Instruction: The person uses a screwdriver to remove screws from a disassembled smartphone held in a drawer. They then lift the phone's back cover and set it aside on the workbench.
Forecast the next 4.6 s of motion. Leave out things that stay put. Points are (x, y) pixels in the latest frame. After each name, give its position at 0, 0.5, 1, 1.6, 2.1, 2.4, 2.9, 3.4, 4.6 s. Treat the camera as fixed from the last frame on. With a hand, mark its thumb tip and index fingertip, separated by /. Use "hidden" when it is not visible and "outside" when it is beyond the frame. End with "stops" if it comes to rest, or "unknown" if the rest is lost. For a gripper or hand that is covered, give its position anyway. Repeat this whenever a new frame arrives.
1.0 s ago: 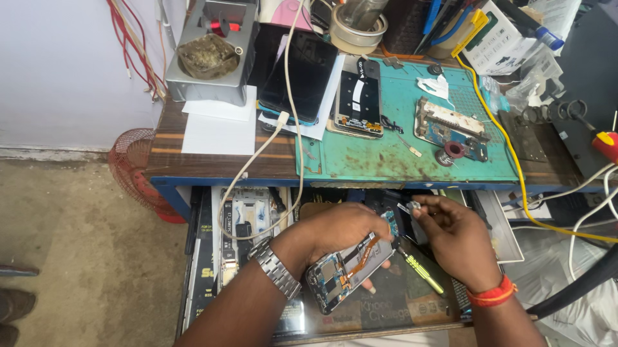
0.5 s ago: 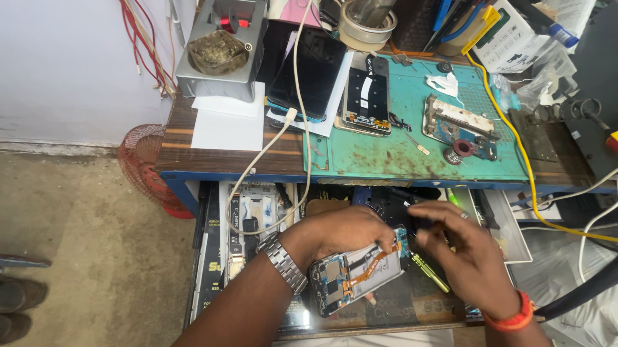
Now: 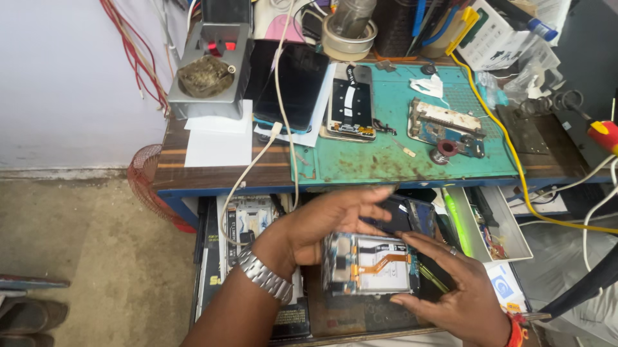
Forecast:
disassembled smartphone with orange flex cable: (371, 265) (380, 244) (381, 230) (402, 230) (393, 223) stops
long black pointed tool: hidden hidden hidden hidden hidden hidden (506, 222) (465, 264) (489, 242)
left hand: (379, 190)/(387, 199) (369, 212)/(390, 186) (428, 256)/(381, 197) (424, 235)/(395, 187) (420, 239)/(392, 198) (420, 236)/(395, 202) (421, 240)/(396, 209) (414, 238)/(388, 203) (407, 244)/(383, 201)
right hand: (397, 300)/(406, 237) (401, 289)/(404, 243) (402, 291)/(399, 248) (412, 268)/(412, 257) (491, 222)/(493, 221) (483, 218)/(496, 224) (518, 232)/(526, 239) (449, 279)/(446, 262) (419, 235)/(430, 216)

